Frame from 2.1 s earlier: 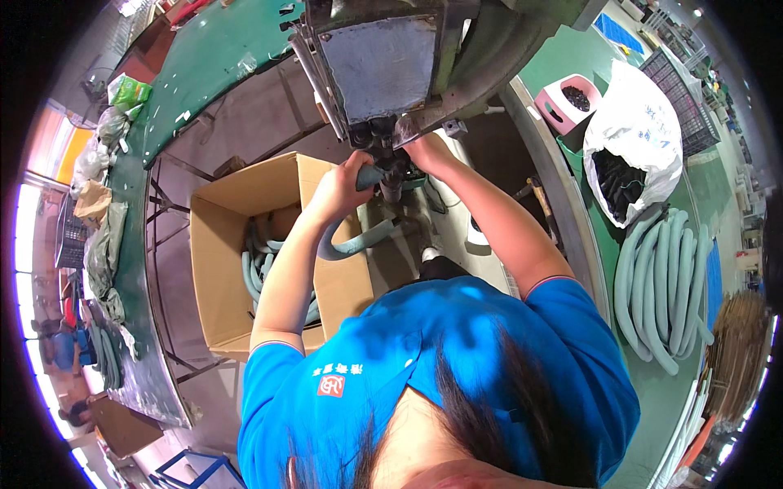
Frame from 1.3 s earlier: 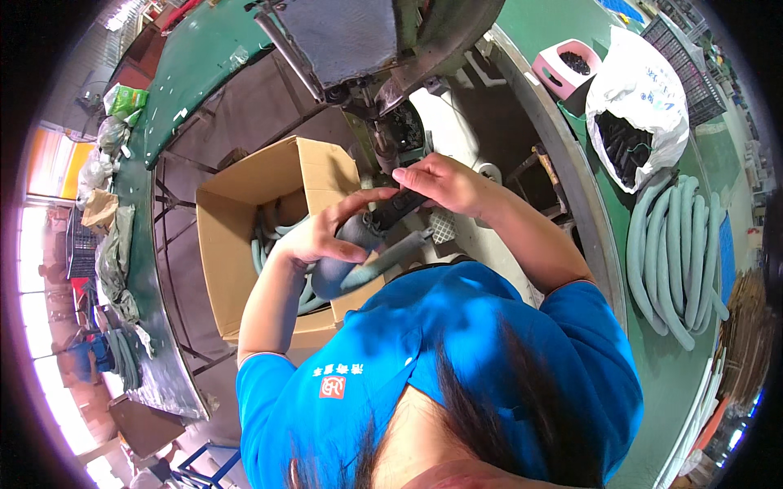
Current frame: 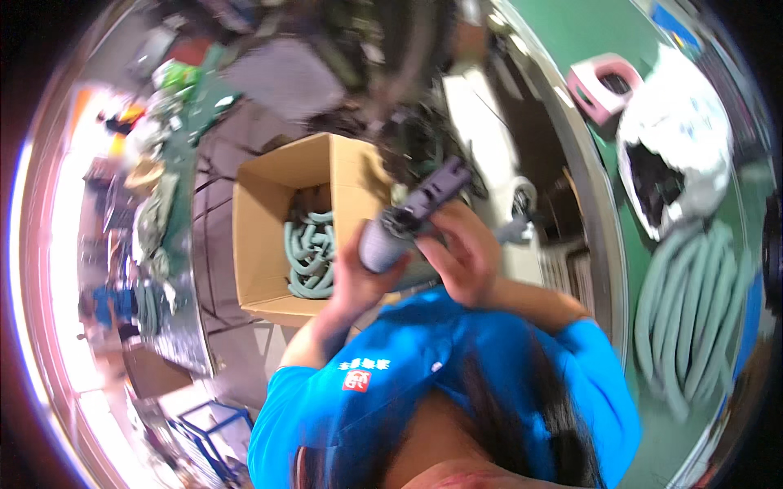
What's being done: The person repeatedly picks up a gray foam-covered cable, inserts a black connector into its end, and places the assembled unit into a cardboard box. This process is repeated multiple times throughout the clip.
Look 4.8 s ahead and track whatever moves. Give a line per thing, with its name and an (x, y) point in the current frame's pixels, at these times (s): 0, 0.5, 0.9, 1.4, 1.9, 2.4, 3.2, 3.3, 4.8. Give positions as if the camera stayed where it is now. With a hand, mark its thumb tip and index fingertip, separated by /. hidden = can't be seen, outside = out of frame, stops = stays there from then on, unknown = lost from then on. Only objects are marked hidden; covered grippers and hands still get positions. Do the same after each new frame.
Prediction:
gray foam-covered curved tube: (382, 251) (417, 254) (417, 267) (423, 300) (411, 251) (421, 249) (447, 303) (448, 305) hidden
left hand: (408, 259)/(392, 229) (446, 272)/(436, 225) (440, 280)/(437, 249) (418, 274)/(414, 245) (432, 264)/(415, 239) (434, 266)/(412, 238) (436, 302)/(436, 283) (437, 302)/(437, 284) (380, 209)/(378, 188)
right hand: (420, 251)/(428, 220) (429, 270)/(440, 229) (411, 279)/(412, 242) (399, 272)/(393, 245) (441, 262)/(446, 230) (428, 268)/(443, 257) (463, 263)/(446, 282) (460, 261)/(445, 282) (535, 215)/(527, 218)

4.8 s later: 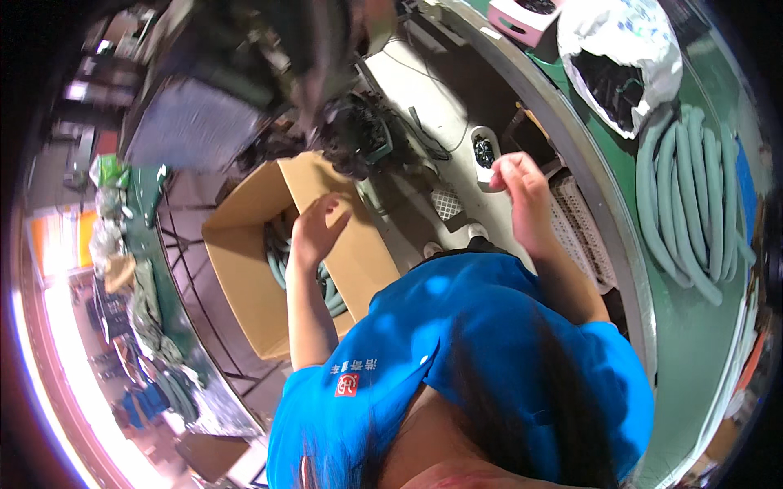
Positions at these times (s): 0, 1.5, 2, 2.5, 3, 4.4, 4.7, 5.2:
gray foam-covered curved tube: hidden (503, 214) (449, 250) (439, 225) (437, 225) (312, 285) (349, 260) (340, 284)
black plastic connector: hidden hidden hidden (501, 168) (520, 151) (396, 231) (380, 210) (358, 241)
left hand: (348, 216)/(337, 197) (458, 224)/(437, 180) (466, 257)/(449, 233) (454, 232)/(437, 217) (449, 240)/(441, 209) (366, 270)/(352, 257) (359, 267)/(342, 251) (348, 286)/(334, 278)
right hand: (508, 162)/(500, 167) (603, 93)/(605, 86) (626, 115)/(627, 124) (503, 158)/(499, 162) (523, 136)/(508, 147) (390, 196)/(406, 212) (382, 87)/(384, 96) (333, 87)/(336, 82)

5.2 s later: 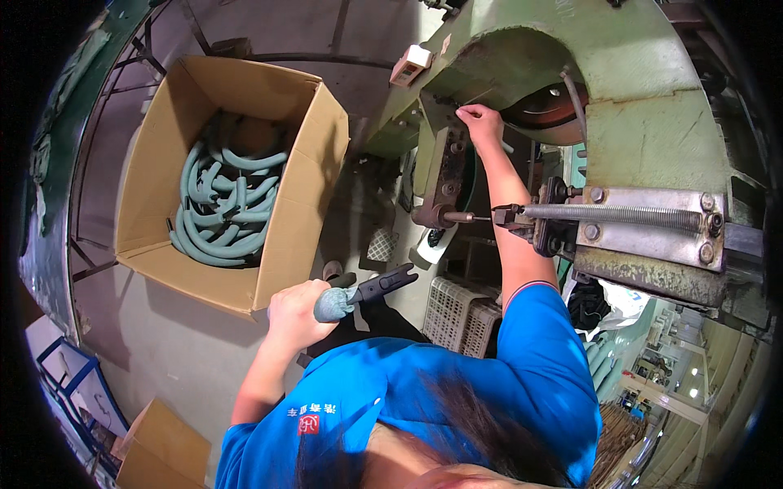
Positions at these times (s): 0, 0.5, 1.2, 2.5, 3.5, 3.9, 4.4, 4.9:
gray foam-covered curved tube: (330, 304) (337, 298) (370, 288) (354, 240) (353, 217) (385, 306) (352, 335) (399, 295)
black plastic connector: (387, 282) (394, 271) (431, 258) (452, 209) (456, 202) (444, 318) (428, 364) (412, 236)
left hand: (337, 312)/(330, 294) (342, 307)/(337, 288) (374, 301)/(371, 279) (400, 222)/(404, 185) (405, 206)/(419, 162) (375, 313)/(398, 287) (406, 360)/(414, 350) (402, 273)/(425, 221)
right hand: (459, 112)/(463, 111) (453, 113)/(457, 114) (493, 185)/(483, 182) (473, 182)/(482, 161) (483, 171)/(476, 172) (463, 303)/(456, 311) (427, 347)/(416, 358) (469, 197)/(472, 191)

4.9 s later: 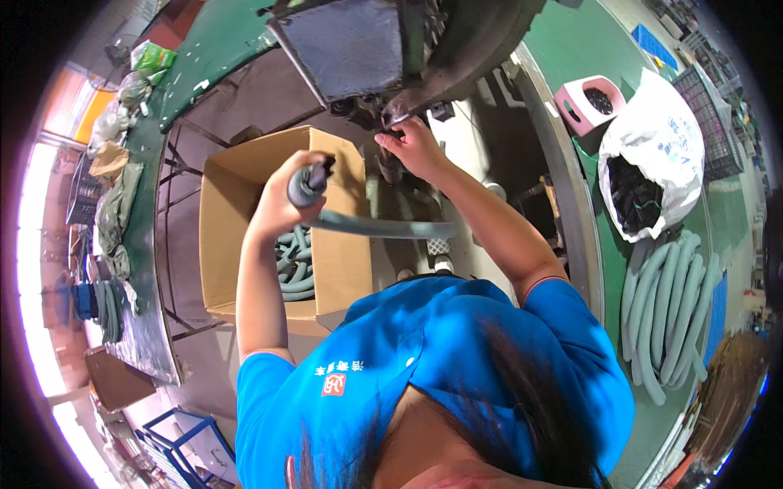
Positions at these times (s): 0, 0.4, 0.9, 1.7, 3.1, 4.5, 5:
gray foam-covered curved tube: (336, 221) (331, 213) (319, 165) (334, 266) (399, 250) (408, 240) (417, 240)
black plastic connector: (319, 175) (340, 141) (355, 148) (381, 204) (425, 304) (444, 316) (435, 325)
left hand: (325, 202)/(327, 162) (313, 112)/(328, 107) (324, 122)/(319, 122) (356, 183)/(362, 198) (418, 296)/(406, 267) (417, 304)/(426, 274) (418, 313)/(420, 282)
right hand: (383, 136)/(389, 132) (387, 132)/(387, 132) (393, 138)/(387, 134) (415, 142)/(418, 159) (431, 294)/(422, 281) (425, 292)/(428, 265) (447, 299)/(442, 288)

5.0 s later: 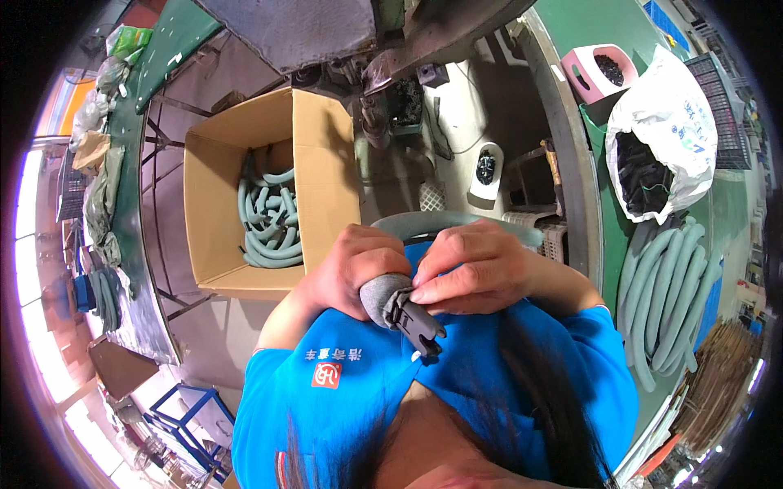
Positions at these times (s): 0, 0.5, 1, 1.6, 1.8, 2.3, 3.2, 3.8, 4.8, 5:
gray foam-covered curved tube: (401, 226) (383, 264) (346, 223) (354, 236) (383, 240) (378, 267) (430, 240) (410, 234) (420, 245) (415, 249)
black plastic connector: (420, 328) (409, 277) (447, 253) (443, 268) (372, 255) (211, 211) (326, 157) hidden hidden hidden
black plastic connector: hidden hidden hidden hidden hidden hidden hidden hidden (508, 181) (478, 195)
left hand: (403, 307)/(404, 276) (407, 286)/(406, 249) (401, 263)/(400, 240) (413, 272)/(416, 250) (366, 261)/(354, 234) (241, 227)/(234, 213) (456, 243)/(433, 208) (425, 225)/(428, 185) (427, 275)/(449, 219) (424, 276)/(447, 219)
right hand: (433, 303)/(426, 295) (404, 287)/(388, 239) (467, 196)/(410, 180) (467, 189)/(396, 192) (507, 168)/(473, 152) (456, 250)/(440, 226) (412, 288)/(408, 263) (481, 203)/(478, 183) (534, 165)/(518, 156) (502, 175)/(482, 165)

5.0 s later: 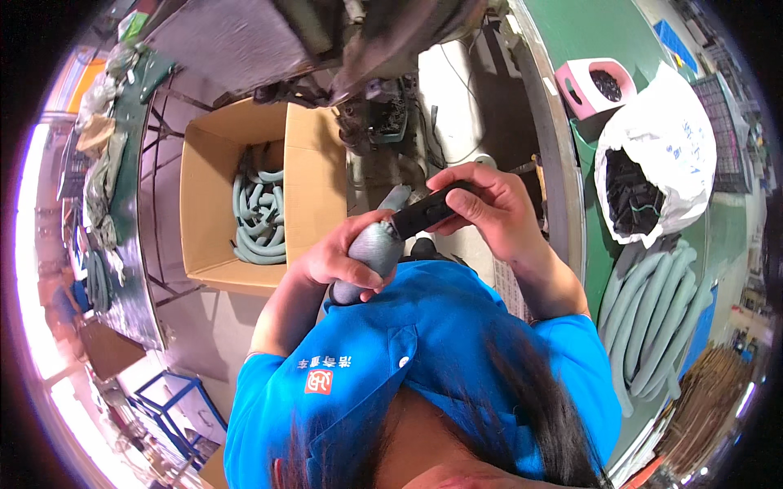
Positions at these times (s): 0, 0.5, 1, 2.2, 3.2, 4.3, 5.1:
gray foam-covered curved tube: (369, 259) (353, 287) (349, 275) (308, 217) (321, 229) (315, 223) (312, 228)
black plastic connector: (431, 210) (408, 232) (401, 226) (346, 184) (361, 198) (355, 192) (353, 194)
left hand: (375, 286)/(405, 231) (366, 306)/(403, 253) (371, 279)/(378, 228) (306, 233)/(296, 213) (316, 244)/(307, 225) (310, 236)/(302, 219) (308, 241)/(300, 223)
right hand: (456, 191)/(439, 180) (417, 209)/(407, 204) (404, 199)/(407, 218) (369, 64)/(375, 59) (373, 87)/(378, 86) (385, 54)/(391, 52) (376, 94)/(371, 88)

